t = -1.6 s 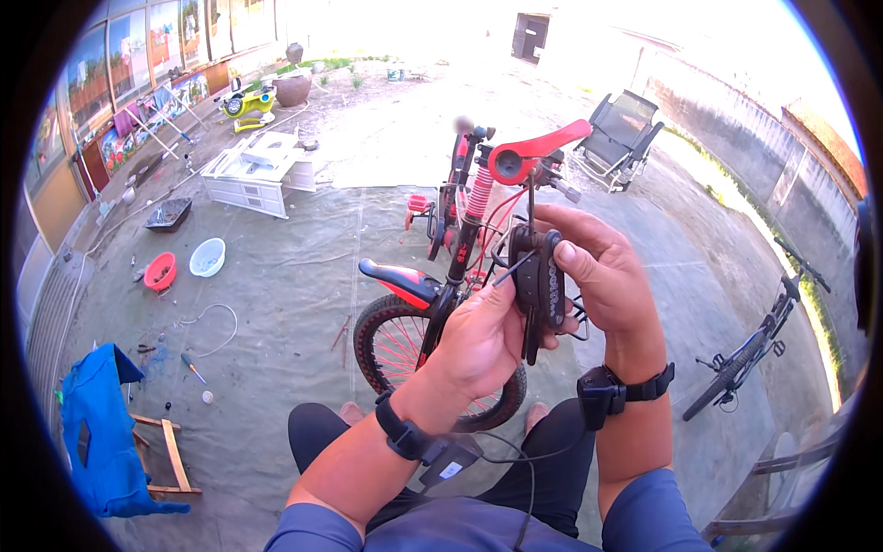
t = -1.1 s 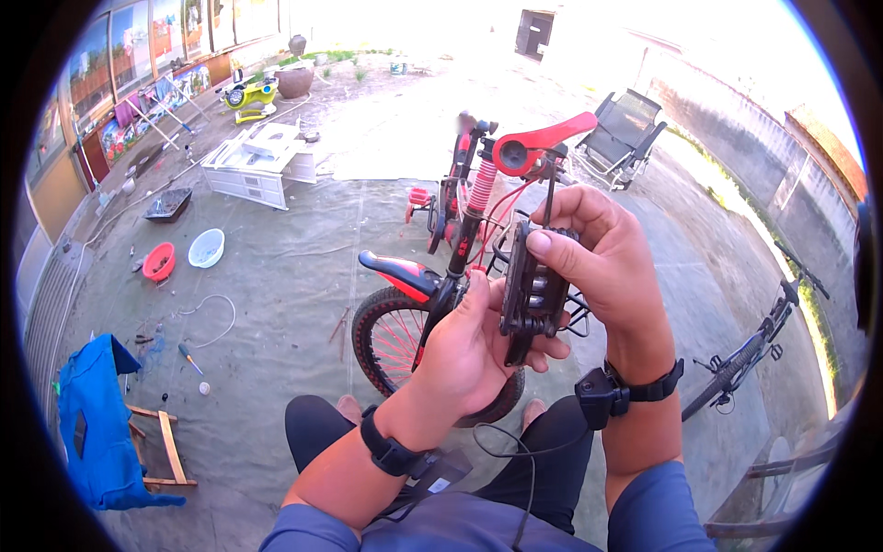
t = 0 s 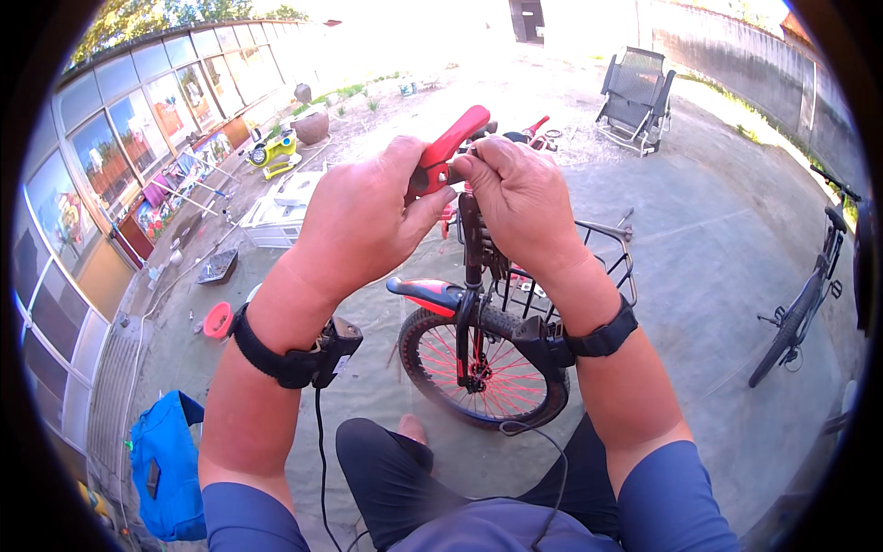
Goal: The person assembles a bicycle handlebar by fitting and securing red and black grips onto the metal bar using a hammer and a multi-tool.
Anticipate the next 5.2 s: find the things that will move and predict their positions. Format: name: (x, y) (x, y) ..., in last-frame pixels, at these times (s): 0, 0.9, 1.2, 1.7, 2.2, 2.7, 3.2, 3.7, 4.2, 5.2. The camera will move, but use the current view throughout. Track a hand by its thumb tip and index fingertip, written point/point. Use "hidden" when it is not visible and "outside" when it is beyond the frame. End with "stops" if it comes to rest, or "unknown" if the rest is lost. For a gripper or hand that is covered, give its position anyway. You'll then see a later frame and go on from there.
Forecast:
black folding multi-tool: (493, 241) (489, 240) (487, 237) (518, 234) (496, 280) (488, 288) (486, 291) (475, 294) (487, 285) (349, 406)
red horn-shaped bar end: (447, 144) (466, 140) (461, 143) (457, 146) (452, 154) stops
left hand: (445, 195)/(421, 162) (470, 189)/(433, 163) (468, 197)/(429, 160) (459, 193)/(429, 159) (515, 305)/(499, 265) (452, 278)/(496, 287) (447, 273)/(497, 273) (443, 271)/(499, 268) (463, 283)/(496, 261) (327, 392)/(357, 397)
right hand: (460, 163)/(477, 171) (472, 163)/(486, 171) (477, 160)/(483, 168) (503, 152)/(487, 155) (483, 208)/(482, 204) (475, 195)/(454, 207) (469, 189)/(449, 206) (467, 189)/(452, 208) (464, 189)/(454, 204) (405, 337)/(402, 319)

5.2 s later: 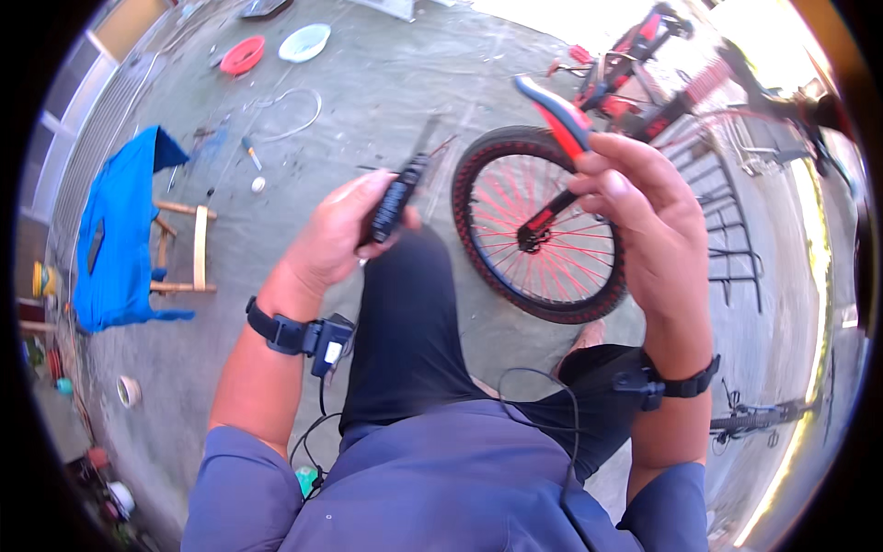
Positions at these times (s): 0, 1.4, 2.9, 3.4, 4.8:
black folding multi-tool: (393, 203) (318, 308) (318, 308) hidden hidden
red grip lock ring: hidden (797, 112) (797, 112) (804, 86) (802, 109)
rusty metal hammer: hidden (367, 293) (295, 173) outside (635, 54)
red and black bicycle with basket: (637, 127) (637, 127) (637, 127) (669, 106) (686, 94)
left hand: (381, 172)/(416, 196) (356, 314)/(354, 307) (298, 219)/(300, 211) (460, 38)/(462, 54) outside
right hand: (612, 169)/(599, 139) (505, 208)/(503, 208) (814, 183)/(842, 190) (839, 172)/(831, 131) (804, 155)/(755, 176)

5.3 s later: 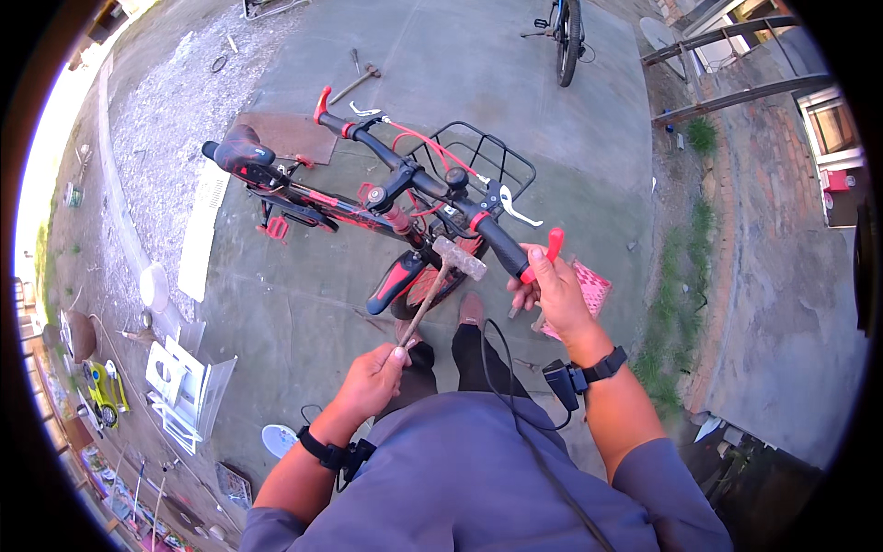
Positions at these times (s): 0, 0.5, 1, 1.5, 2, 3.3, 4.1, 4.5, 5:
red horn-shaped bar end: (544, 257) (546, 262) (547, 263) (554, 267) (587, 291) (585, 281) (579, 275) (582, 277) (591, 271)
rusty metal hammer: (429, 297) (446, 287) (462, 295) (448, 285) (426, 275) (427, 274) (423, 274) (424, 277) (349, 302)
left hand: (399, 348)/(407, 365) (426, 338)/(426, 354) (428, 341)/(424, 352) (425, 334)/(425, 350) (408, 329)/(414, 348) (409, 334)/(414, 353) (407, 332)/(412, 351) (407, 333)/(411, 349) (349, 344)/(358, 356)
right hand: (540, 248)/(514, 252) (568, 250)/(520, 255) (571, 252)/(521, 255) (563, 262)/(529, 262) (596, 287)/(561, 291) (602, 276)/(576, 296) (572, 288)/(560, 274) (569, 289)/(559, 280) (575, 280)/(569, 268)

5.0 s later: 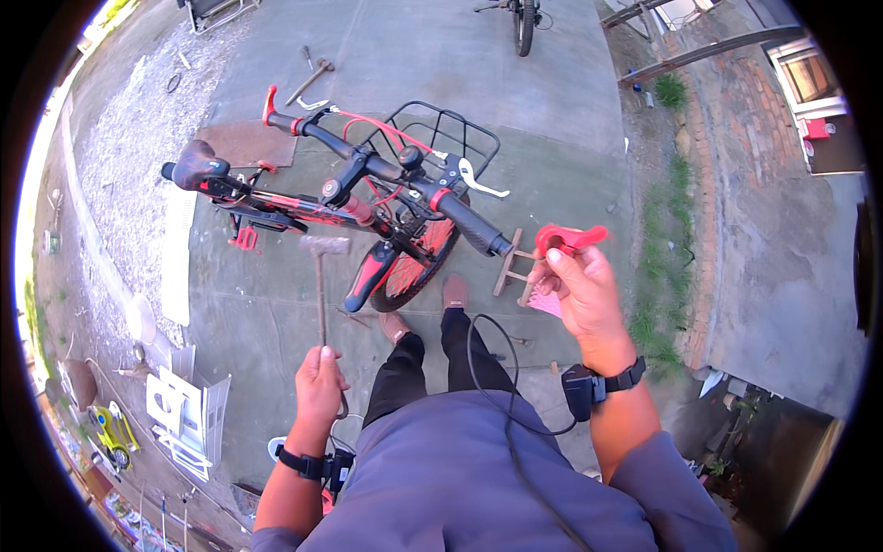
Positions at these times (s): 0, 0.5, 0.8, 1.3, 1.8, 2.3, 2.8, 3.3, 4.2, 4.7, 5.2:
red horn-shaped bar end: (568, 239) (565, 236) (566, 238) (558, 246) (572, 253) (542, 246) (525, 241) (527, 238) (552, 208) (544, 198) (517, 199)
black rubber handlebar grip: (473, 226) (473, 226) (473, 226) (473, 226) (473, 226) (473, 226) (473, 226) (476, 232) (510, 270) (525, 289) (523, 296)
red grip lock ring: (439, 199) (439, 199) (439, 199) (439, 199) (439, 199) (439, 199) (439, 199) (440, 201) (477, 237) (494, 258) (491, 263)
rusty metal hammer: (322, 304) (315, 362) (327, 370) (336, 370) (336, 371) (318, 376) hidden hidden hidden hidden hidden
left hand: (327, 347)/(339, 358) (325, 377)/(333, 380) (332, 384)/(338, 384) (336, 383)/(341, 387) (335, 386)/(340, 389) (317, 393)/(314, 387) (323, 355)/(322, 351) (462, 187)/(472, 200) (501, 226)/(506, 245) (524, 253)/(535, 258) (517, 258)/(527, 274)
right hand: (553, 251)/(545, 238) (539, 252)/(541, 223) (536, 257)/(539, 220) (526, 272)/(530, 238) (550, 261)/(544, 249) (522, 246)/(516, 243) (502, 237)/(502, 242) (493, 251)/(500, 249) (530, 217)/(532, 219) (531, 205)/(525, 212) (504, 215)/(496, 213)

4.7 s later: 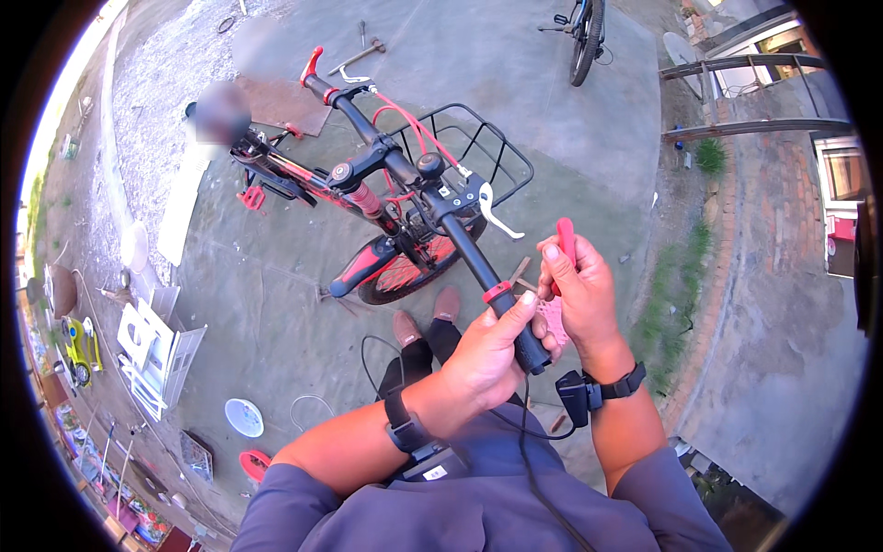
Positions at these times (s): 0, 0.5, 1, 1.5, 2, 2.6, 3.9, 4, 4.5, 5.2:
red horn-shaped bar end: (566, 240) (537, 233) (520, 236) (520, 230) (495, 252) (485, 261) (528, 263) (538, 274) (557, 186) (546, 208)
black rubber handlebar grip: (520, 333) (516, 340) (517, 336) (516, 337) (506, 329) (510, 329) (520, 351) (530, 346) (549, 331) (519, 336)
red grip lock ring: (497, 291) (492, 297) (494, 298) (493, 298) (491, 304) (494, 306) (522, 315) (537, 304) (571, 224) (558, 241)
left hand: (529, 293)/(540, 301) (521, 296)/(526, 315) (519, 298)/(523, 310) (523, 300)/(522, 313) (520, 311)/(515, 313) (525, 317)/(500, 330) (548, 329)/(494, 312) (555, 321)/(503, 305) (575, 325)/(533, 299) (545, 327)/(499, 303)
right hand: (550, 243)/(541, 248) (519, 247)/(511, 241) (508, 253)/(502, 248) (512, 249)/(501, 244) (500, 251)/(480, 251) (493, 273)/(468, 269) (547, 307)/(490, 291) (560, 324)/(494, 299) (573, 263)/(525, 249) (572, 258)/(516, 223)

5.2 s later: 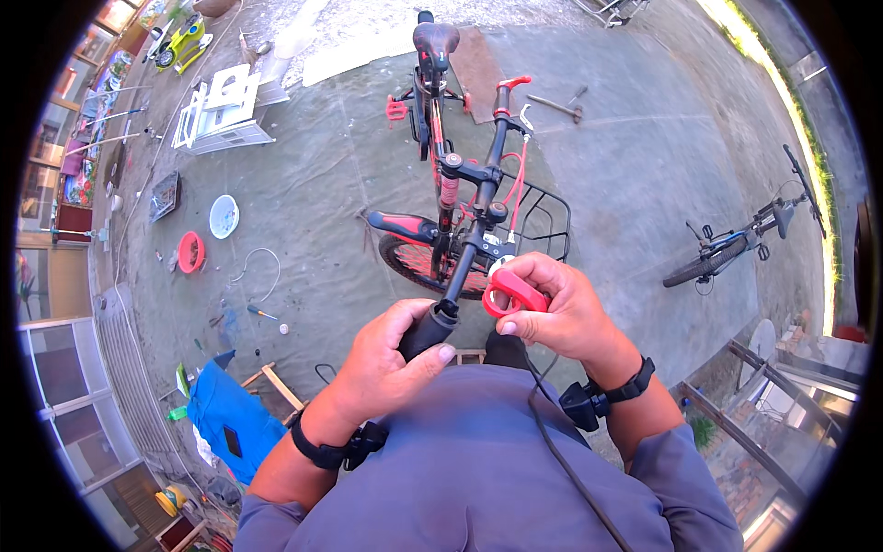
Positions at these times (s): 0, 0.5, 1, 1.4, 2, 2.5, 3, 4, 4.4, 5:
black rubber handlebar grip: (426, 331) (432, 322) (421, 300) (405, 295) (414, 293) (434, 297) (440, 300) (443, 312) (431, 313) (435, 304)
left hand: (445, 350)/(440, 311) (441, 338)/(445, 305) (439, 315)/(426, 285) (396, 277)/(385, 259) (400, 281)/(384, 266) (433, 307)/(412, 275) (442, 314)/(418, 285) (450, 333)/(431, 301) (434, 329)/(418, 300) (432, 319)/(428, 290)
right hand: (498, 328)/(494, 281) (497, 331)/(489, 287) (498, 324)/(488, 284) (499, 320)/(491, 278) (499, 304)/(492, 270) (499, 304)/(485, 265) (498, 312)/(490, 275) (496, 311)/(491, 286) (508, 295)/(501, 274) (507, 300)/(496, 296)

